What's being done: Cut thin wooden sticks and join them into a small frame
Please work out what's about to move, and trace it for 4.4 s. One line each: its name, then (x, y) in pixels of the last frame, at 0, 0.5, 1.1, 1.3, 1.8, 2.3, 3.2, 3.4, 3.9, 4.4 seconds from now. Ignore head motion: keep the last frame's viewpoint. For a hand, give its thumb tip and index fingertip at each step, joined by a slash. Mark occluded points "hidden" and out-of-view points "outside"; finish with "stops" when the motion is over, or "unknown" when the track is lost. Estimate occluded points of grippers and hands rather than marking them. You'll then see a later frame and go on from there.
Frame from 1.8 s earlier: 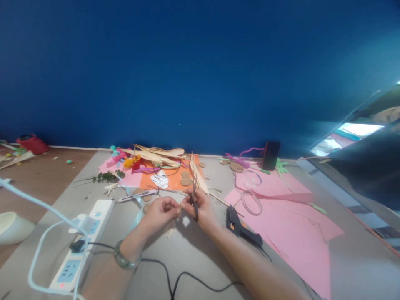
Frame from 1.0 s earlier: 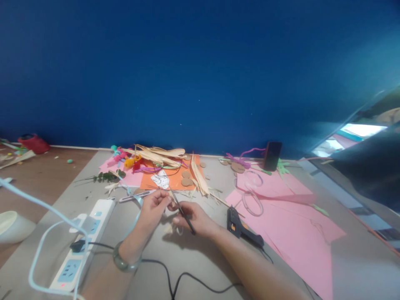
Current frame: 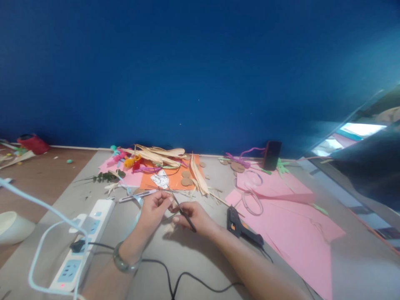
dark-handled scissors: (181, 210) (180, 208) (197, 195) (197, 194) (197, 193) (195, 198) (181, 211) stops
small pale wood strip: (172, 198) (172, 199) (180, 206) (181, 209) (181, 210) (179, 207) (173, 199) stops
left hand: (172, 198)/(172, 202) (172, 198)/(171, 203) (180, 205)/(180, 207) (182, 208)/(180, 211) (183, 207)/(181, 213) (180, 206)/(178, 209) (173, 197)/(172, 199) stops
right hand: (173, 221)/(172, 215) (173, 220)/(173, 215) (184, 204)/(186, 191) (187, 203)/(185, 191) (185, 204)/(186, 192) (183, 202)/(184, 193) (173, 224)/(172, 214) stops

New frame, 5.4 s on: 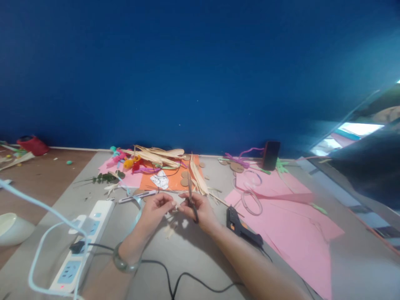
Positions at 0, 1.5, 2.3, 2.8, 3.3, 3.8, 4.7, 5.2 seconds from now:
dark-handled scissors: (191, 198) (196, 197) (181, 212) (180, 212) (179, 210) (179, 209) (195, 196) (194, 198)
left hand: (176, 202)/(174, 204) (181, 208)/(179, 202) (173, 197)/(171, 199) (174, 197)/(173, 202) (174, 196)/(172, 202) (173, 197)/(172, 202) (179, 205)/(176, 201) (180, 205)/(176, 204)
right hand: (179, 208)/(180, 198) (184, 202)/(188, 190) (171, 222)/(172, 212) (171, 223)/(172, 214) (170, 220)/(171, 214) (170, 221)/(172, 214) (184, 204)/(186, 191) (181, 205)/(183, 193)

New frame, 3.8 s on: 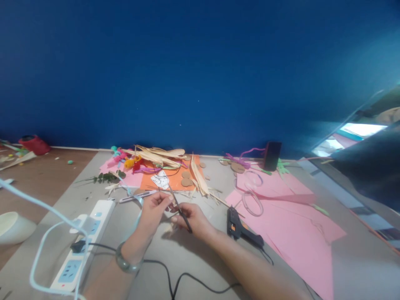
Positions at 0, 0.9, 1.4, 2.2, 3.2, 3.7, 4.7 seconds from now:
dark-handled scissors: (179, 209) (196, 196) (195, 198) (194, 199) (180, 210) stops
small pale wood strip: (173, 198) (181, 204) (179, 206) (180, 205) (173, 199) stops
left hand: (174, 197)/(173, 202) (180, 205)/(177, 201) (180, 205)/(176, 204) (181, 205)/(178, 206) (174, 197)/(173, 202) stops
right hand: (171, 221)/(172, 214) (185, 204)/(186, 191) (182, 205)/(184, 193) (181, 205)/(184, 194) (172, 220)/(172, 212) stops

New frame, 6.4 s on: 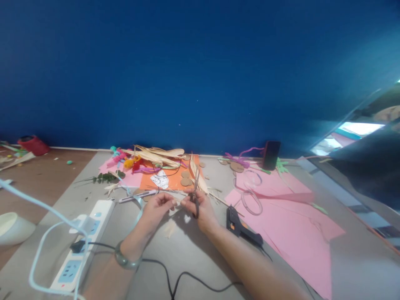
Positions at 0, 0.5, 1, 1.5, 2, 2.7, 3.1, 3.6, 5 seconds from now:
dark-handled scissors: (195, 194) (190, 199) (180, 210) (179, 210) (179, 210) (193, 197) (190, 198) (186, 206) (181, 209)
small pale wood strip: (177, 201) (177, 202) (171, 195) (170, 196) (170, 196) (179, 206) (176, 199) (175, 202) (170, 198)
left hand: (177, 200)/(174, 202) (177, 200)/(176, 203) (172, 196)/(170, 199) (172, 196)/(170, 200) (172, 196)/(170, 200) (180, 208)/(176, 208) (175, 200)/(174, 195) (174, 199)/(173, 200) (172, 197)/(171, 201)
right hand: (182, 201)/(185, 192) (178, 205)/(181, 196) (171, 219)/(171, 210) (172, 223)/(171, 213) (170, 221)/(171, 215) (181, 204)/(184, 193) (179, 205)/(182, 196) (174, 211)/(178, 201) (172, 224)/(172, 212)

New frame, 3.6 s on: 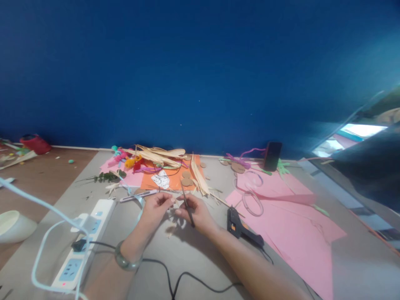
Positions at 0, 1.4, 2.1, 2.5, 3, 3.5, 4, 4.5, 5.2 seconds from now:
dark-handled scissors: (187, 206) (182, 209) (182, 209) (182, 208) (191, 199) (198, 192) (198, 193) (193, 197) (193, 197)
small pale wood strip: (176, 202) (171, 197) (171, 197) (170, 197) (156, 190) hidden hidden hidden (180, 206)
left hand: (175, 199)/(174, 200) (173, 197)/(172, 201) (172, 198)/(171, 201) (173, 198)/(172, 201) (157, 189)/(156, 194) (164, 223)/(167, 228) (156, 196)/(155, 199) (167, 195)/(166, 199) (181, 209)/(177, 208)
right hand: (175, 211)/(179, 201) (173, 224)/(173, 212) (174, 225)/(173, 213) (175, 224)/(174, 214) (181, 205)/(181, 200) (189, 195)/(189, 192) (188, 195)/(188, 192) (183, 201)/(186, 194) (182, 204)/(185, 193)

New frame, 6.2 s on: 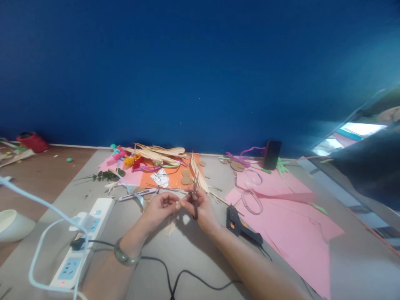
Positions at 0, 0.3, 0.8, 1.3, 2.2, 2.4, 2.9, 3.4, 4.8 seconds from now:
left hand: (181, 204)/(177, 203) (181, 205)/(176, 208) (181, 203)/(176, 207) (181, 203)/(177, 206) (177, 199)/(175, 202) (174, 203)/(170, 207) (179, 202)/(173, 207) (179, 201)/(174, 207) (172, 207)/(173, 208)

